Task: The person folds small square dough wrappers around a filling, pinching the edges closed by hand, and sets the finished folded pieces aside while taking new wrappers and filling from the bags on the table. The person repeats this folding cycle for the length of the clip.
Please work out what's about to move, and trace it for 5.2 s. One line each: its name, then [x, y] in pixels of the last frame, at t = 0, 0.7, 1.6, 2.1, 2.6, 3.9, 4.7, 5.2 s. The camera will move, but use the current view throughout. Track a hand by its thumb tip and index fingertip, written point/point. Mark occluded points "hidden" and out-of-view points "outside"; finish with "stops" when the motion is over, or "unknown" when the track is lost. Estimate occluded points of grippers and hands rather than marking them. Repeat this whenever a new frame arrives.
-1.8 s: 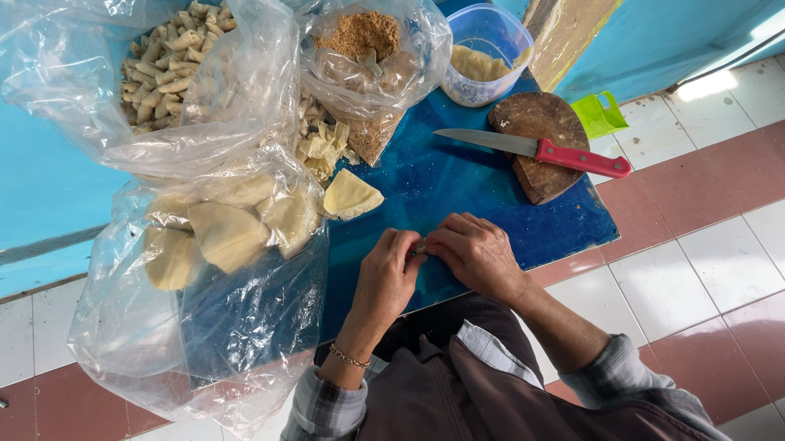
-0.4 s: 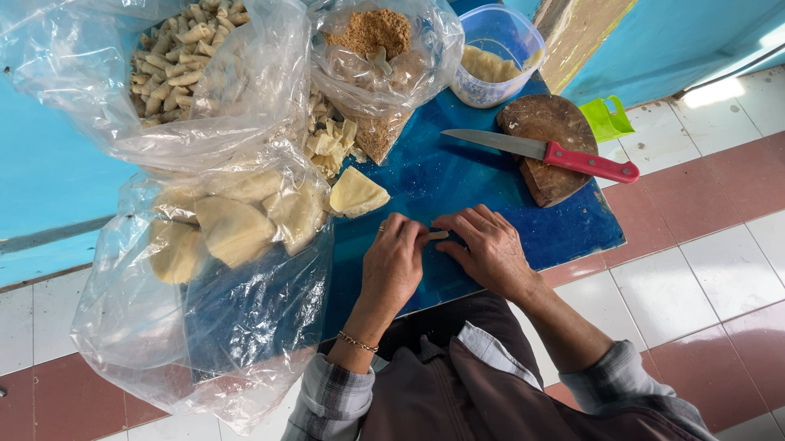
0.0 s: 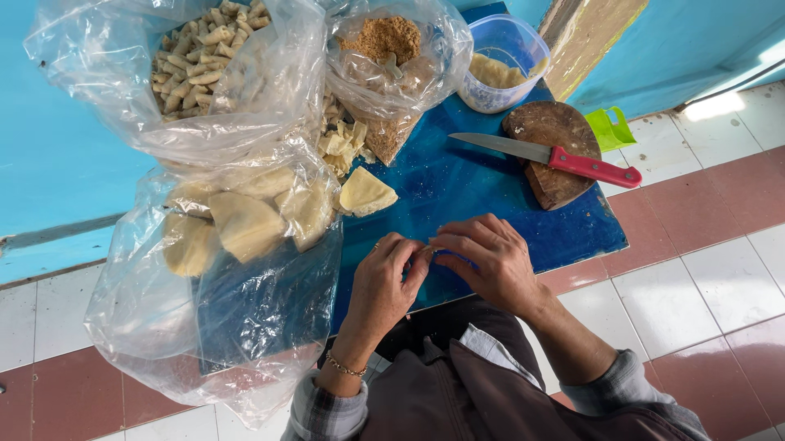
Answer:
small rolled dough piece: [430, 250] [404, 247] [417, 245] [421, 245] [423, 249] [424, 260] [426, 268] [428, 281]
left hand: [432, 253]/[423, 251] [407, 255]/[409, 240] [417, 247]/[416, 236] [419, 247]/[419, 236] [423, 254]/[422, 238] [421, 267]/[417, 244] [435, 278]/[433, 262] [428, 285]/[426, 273]
right hand: [441, 261]/[438, 243] [480, 157]/[488, 121] [486, 112]/[492, 88] [478, 98]/[481, 81] [454, 260]/[430, 248] [452, 275]/[445, 258] [446, 277]/[447, 265] [435, 289]/[435, 272]

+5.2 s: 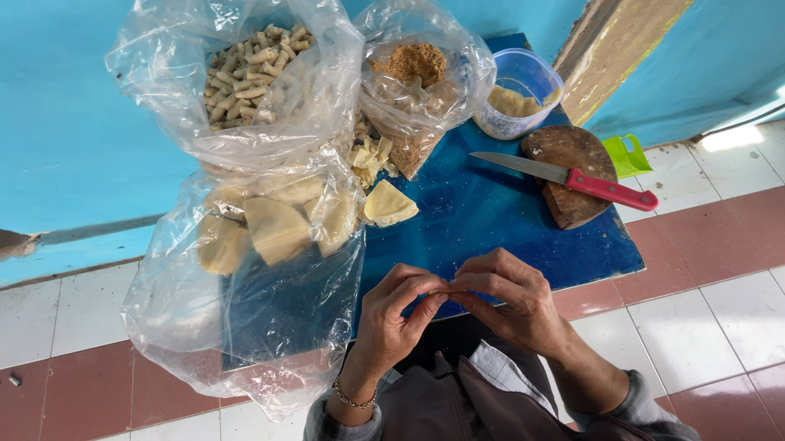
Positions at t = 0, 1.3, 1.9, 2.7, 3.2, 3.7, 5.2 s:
thin triangular dough wrapper: hidden [377, 204] [385, 203] [423, 156] [445, 255] stops
left hand: [444, 294]/[443, 282] [397, 259]/[393, 228] [400, 256]/[396, 225] [403, 250]/[392, 219] [423, 280]/[427, 264] [432, 289]/[433, 271] [430, 287]/[429, 269]
right hand: [450, 299]/[452, 281] [396, 215]/[392, 203] [395, 198]/[396, 194] [431, 150]/[428, 153] [466, 287]/[446, 268] [500, 146]/[503, 108] [479, 257]/[443, 249]

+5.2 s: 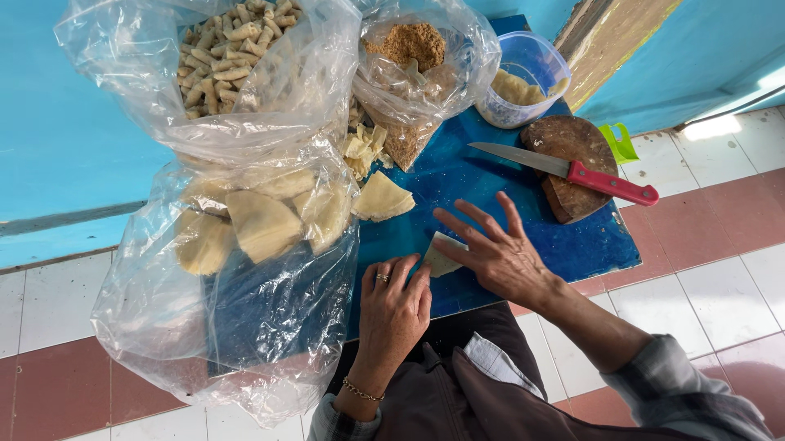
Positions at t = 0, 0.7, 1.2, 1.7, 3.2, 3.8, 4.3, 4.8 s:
small plastic spoon: [413, 74] [413, 74] [415, 66] [416, 61] [454, 247] [455, 255] [464, 235] [443, 154]
left hand: [425, 283]/[425, 265] [424, 284]/[425, 266] [431, 287]/[430, 265] [428, 286]/[428, 267] [441, 269]/[424, 228] [438, 270]/[426, 234] [419, 274]/[410, 257] [423, 272]/[413, 268]
right hand: [475, 251]/[438, 243] [487, 194]/[482, 175] [427, 81]/[435, 75] [436, 60]/[434, 65] [497, 261]/[486, 247] [496, 268]/[485, 252] [507, 240]/[498, 227] [422, 96]/[432, 60]

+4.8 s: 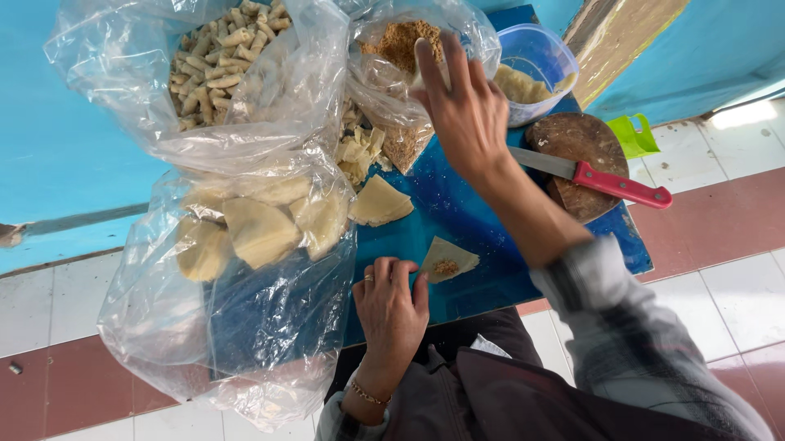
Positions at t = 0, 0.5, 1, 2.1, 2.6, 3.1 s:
small plastic spoon: [444, 155] [419, 63] stops
left hand: [425, 276]/[414, 272] [424, 272]/[417, 271] [434, 280]/[426, 263] [436, 282]/[435, 268] [432, 274]/[434, 266] [429, 263]/[426, 261]
right hand: [421, 97]/[429, 60] [469, 262]/[477, 250] [465, 264]/[473, 255] [458, 266]/[469, 259] [450, 283]/[452, 267] [442, 263]/[445, 254]

